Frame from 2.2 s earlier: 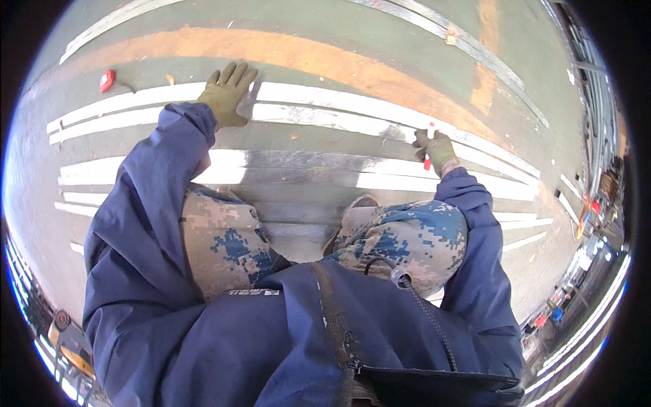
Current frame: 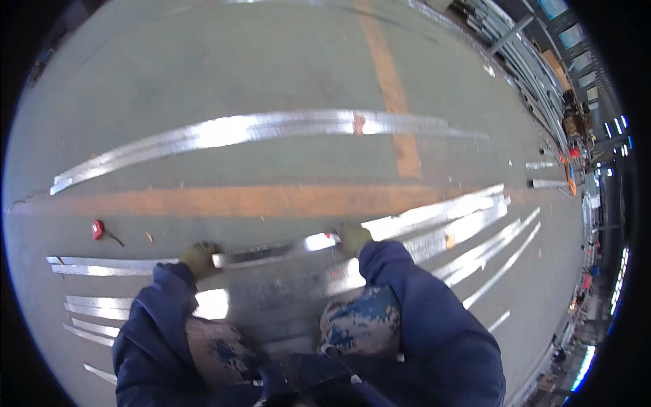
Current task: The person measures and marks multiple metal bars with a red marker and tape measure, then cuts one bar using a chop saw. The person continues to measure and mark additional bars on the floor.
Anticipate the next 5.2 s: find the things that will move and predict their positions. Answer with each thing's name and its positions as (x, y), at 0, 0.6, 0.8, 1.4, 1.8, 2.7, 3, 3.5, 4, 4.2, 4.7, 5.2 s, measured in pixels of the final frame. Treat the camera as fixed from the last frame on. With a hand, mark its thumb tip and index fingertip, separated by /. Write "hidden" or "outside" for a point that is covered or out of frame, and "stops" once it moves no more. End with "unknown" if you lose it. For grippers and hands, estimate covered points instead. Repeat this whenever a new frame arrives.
pair of long galvanized flat metal bars: (290, 248) (275, 251) (275, 252) (275, 251) (280, 248) (273, 244) (271, 245) (273, 247) (270, 258) (272, 257) (270, 255) (278, 249)
red and white marker: (332, 238) (327, 241) (325, 240) (335, 237) (329, 247) (317, 237) (319, 237) (319, 243) (318, 254) (321, 245) (334, 249) (338, 246)
left hand: (218, 266)/(212, 247) (220, 270)/(216, 255) (221, 271)/(219, 255) (210, 265)/(216, 240) (213, 267)/(216, 246) (209, 267)/(207, 232) (208, 266)/(208, 237) (210, 267)/(212, 242) (214, 277)/(213, 244) (214, 278)/(212, 250) (210, 277)/(208, 251) (216, 274)/(213, 256)
right hand: (337, 246)/(335, 231) (335, 248)/(332, 230) (333, 248)/(331, 230) (340, 247)/(339, 232) (334, 249)/(332, 232) (335, 246)/(328, 230) (338, 242)/(332, 232) (338, 245)/(331, 237) (332, 253)/(327, 246) (329, 251)/(328, 240) (341, 252)/(336, 237) (343, 253)/(332, 235)

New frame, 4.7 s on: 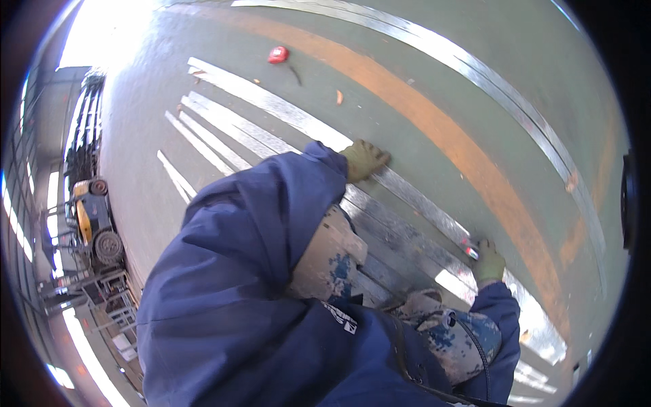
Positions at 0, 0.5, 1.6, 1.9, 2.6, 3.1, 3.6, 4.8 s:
pair of long galvanized flat metal bars: (419, 201) (429, 204) (441, 241) (441, 241) (428, 227) (506, 267) hidden hidden
red and white marker: (471, 251) (477, 253) (530, 382) (541, 368) (540, 353) hidden hidden hidden
left hand: (367, 176)/(385, 154) (373, 177)/(385, 162) (206, 321)/(188, 305) (312, 385)/(293, 360) (404, 380)/(387, 361) (445, 363)/(426, 358) (512, 281)/(456, 296) (477, 92)/(488, 86)
right hand: (472, 258)/(482, 245) (474, 261)/(482, 241) (528, 379)/(522, 380) (545, 359)/(540, 361) (545, 342)/(544, 340) unknown

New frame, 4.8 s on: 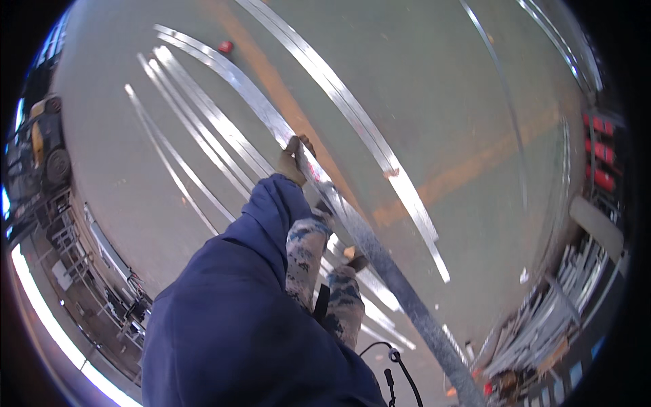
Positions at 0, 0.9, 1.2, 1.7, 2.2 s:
pair of long galvanized flat metal bars: (313, 171) (405, 106) (414, 132) (396, 127) (389, 115)
red and white marker: hidden hidden hidden (494, 335) (498, 314)
left hand: (291, 135)/(299, 132) (382, 43)/(390, 42) (407, 85)/(412, 87) (383, 138)/(385, 139) (314, 187)/(312, 186)
right hand: outside (477, 376)/(481, 375) (465, 378)/(470, 376) (502, 330)/(500, 327) (502, 305)/(503, 304)

